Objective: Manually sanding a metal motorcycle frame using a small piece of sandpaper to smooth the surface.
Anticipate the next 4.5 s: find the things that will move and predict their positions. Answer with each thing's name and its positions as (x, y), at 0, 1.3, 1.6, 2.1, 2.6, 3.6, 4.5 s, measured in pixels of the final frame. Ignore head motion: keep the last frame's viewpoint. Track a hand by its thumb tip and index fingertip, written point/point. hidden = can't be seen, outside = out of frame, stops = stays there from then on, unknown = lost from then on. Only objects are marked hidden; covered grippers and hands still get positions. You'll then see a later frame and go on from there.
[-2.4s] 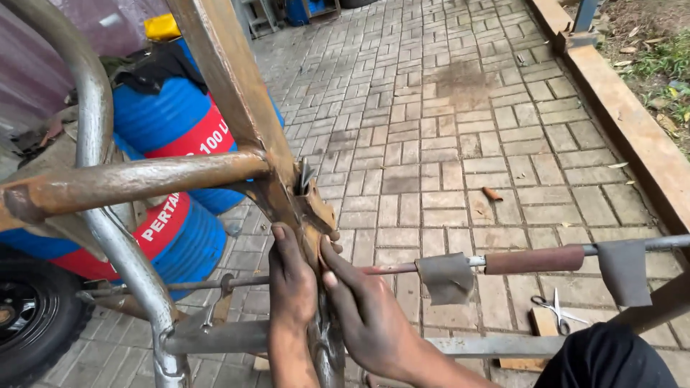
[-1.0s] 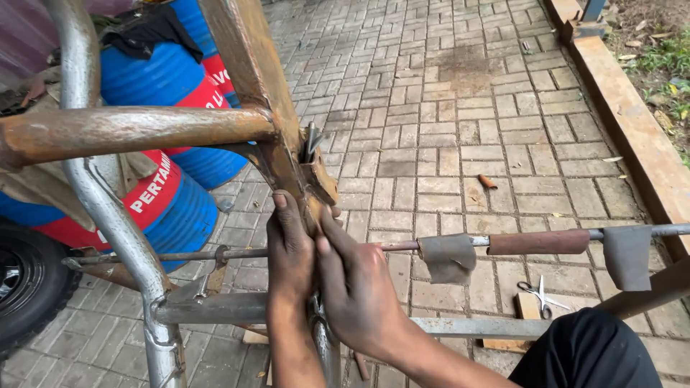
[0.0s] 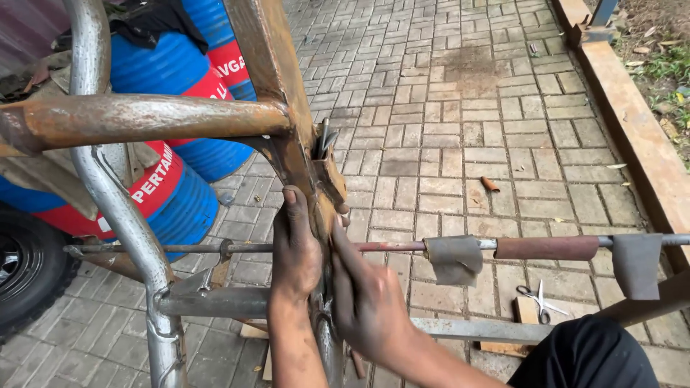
small folded piece of brown sandpaper: (339, 222) (340, 231) (343, 228) (332, 214) hidden hidden (325, 203)
right hand: (340, 267)/(337, 223) (350, 247)/(334, 231) (352, 251)/(338, 238) (336, 231)/(325, 210) (337, 263)/(324, 243) (330, 227)/(327, 206) (327, 226)/(321, 205)

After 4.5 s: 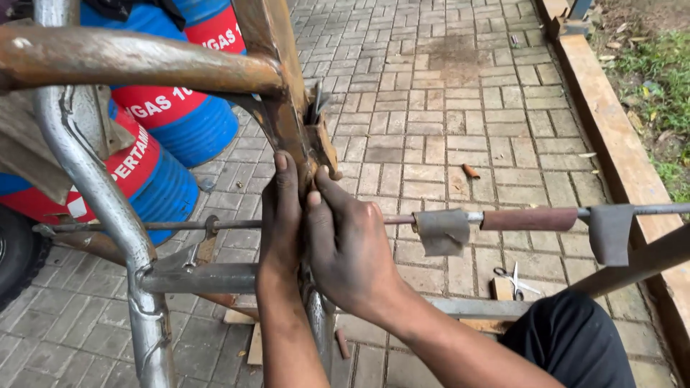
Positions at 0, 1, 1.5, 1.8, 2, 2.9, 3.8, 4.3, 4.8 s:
small folded piece of brown sandpaper: (316, 181) hidden hidden hidden (373, 319) (328, 196) (304, 220) (331, 192) (326, 198)
left hand: (278, 158)/(332, 175) (310, 178)/(265, 161) (318, 194)/(286, 186) (313, 217)/(296, 202) (288, 200)/(302, 228) (282, 197)/(288, 198) (276, 191)/(303, 206) (278, 187)/(302, 199) (303, 212)/(281, 173)

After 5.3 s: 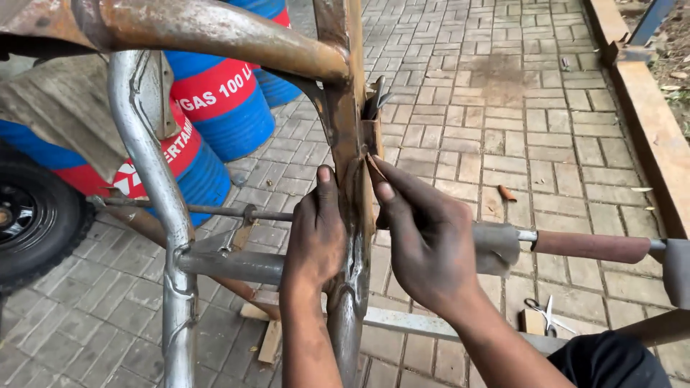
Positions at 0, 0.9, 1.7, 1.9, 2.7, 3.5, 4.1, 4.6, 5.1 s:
small folded piece of brown sandpaper: (374, 169) (366, 165) (366, 184) (368, 172) (370, 189) (362, 207) (368, 214) (365, 186) (372, 214)
left hand: (327, 174)/(345, 221) (331, 167)/(351, 219) (332, 165)/(348, 194) (328, 162)/(347, 196) (330, 167)/(353, 205) stops
right hand: (386, 192)/(374, 164) (379, 172)/(366, 169) (363, 196)/(376, 218) (372, 192)/(387, 208) (383, 195)/(396, 219) (369, 207)/(378, 224) (375, 213)/(380, 232) (379, 184)/(377, 201) (378, 220)/(383, 242)

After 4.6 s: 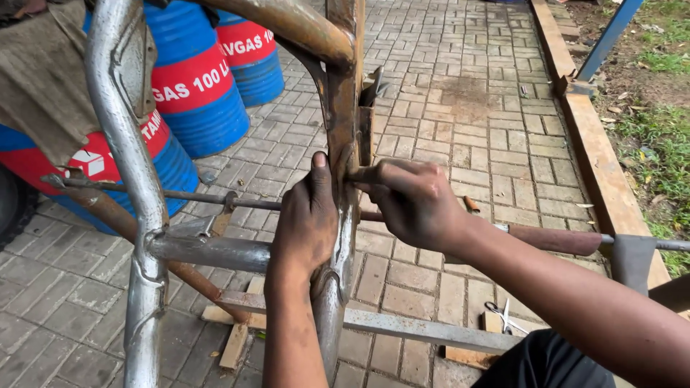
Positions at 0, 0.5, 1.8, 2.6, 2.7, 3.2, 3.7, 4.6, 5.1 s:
small folded piece of brown sandpaper: (355, 179) (358, 208) (347, 205) (348, 202) (354, 184) (350, 200) (357, 149) (363, 162) (353, 165)
right hand: (367, 178)/(365, 193) (364, 213)/(368, 234) (356, 210)/(350, 219) (356, 203)/(351, 210) (361, 185)/(360, 201) (361, 194)/(361, 214) (360, 153)/(355, 166) (362, 167)/(360, 161) (343, 181)/(343, 182)

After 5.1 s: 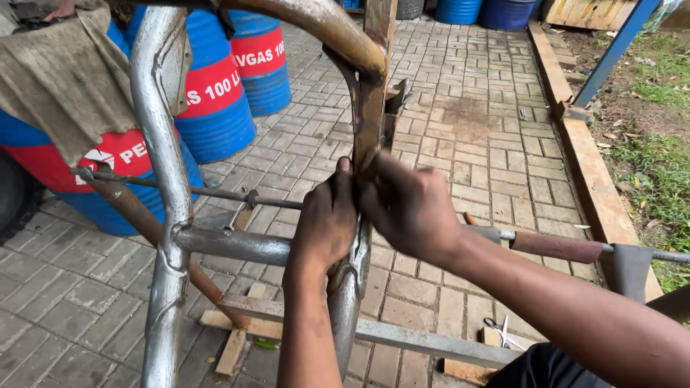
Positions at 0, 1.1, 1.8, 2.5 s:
left hand: (348, 163)/(360, 208) (347, 190)/(347, 168) (347, 181)/(349, 174) (349, 171)/(358, 181)
right hand: (361, 183)/(361, 185) (374, 176)/(372, 177) (370, 180)/(377, 184) (372, 174)/(378, 181)

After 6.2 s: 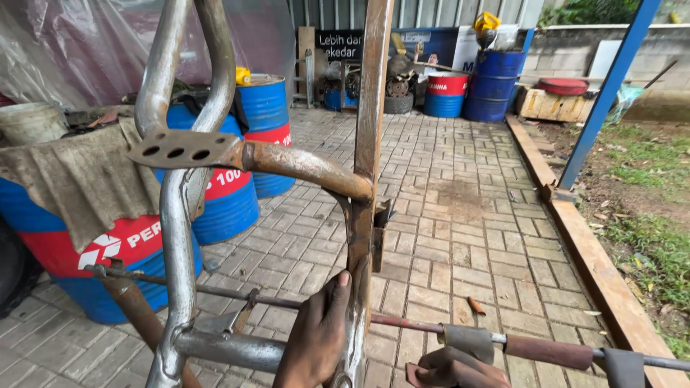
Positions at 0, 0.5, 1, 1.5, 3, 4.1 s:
small folded piece of brown sandpaper: (415, 375) (369, 320) (362, 309) (369, 295) hidden hidden
left hand: (344, 278)/(349, 318) (341, 274)/(351, 311) (347, 270)/(359, 292) (347, 272)/(362, 296) (339, 273)/(348, 323) (334, 273)/(348, 321)
right hand: (412, 366)/(430, 386) (374, 331)/(371, 325) (383, 318)/(360, 311) (381, 311)/(367, 295) (374, 359)/(367, 350) (366, 352)/(357, 348)

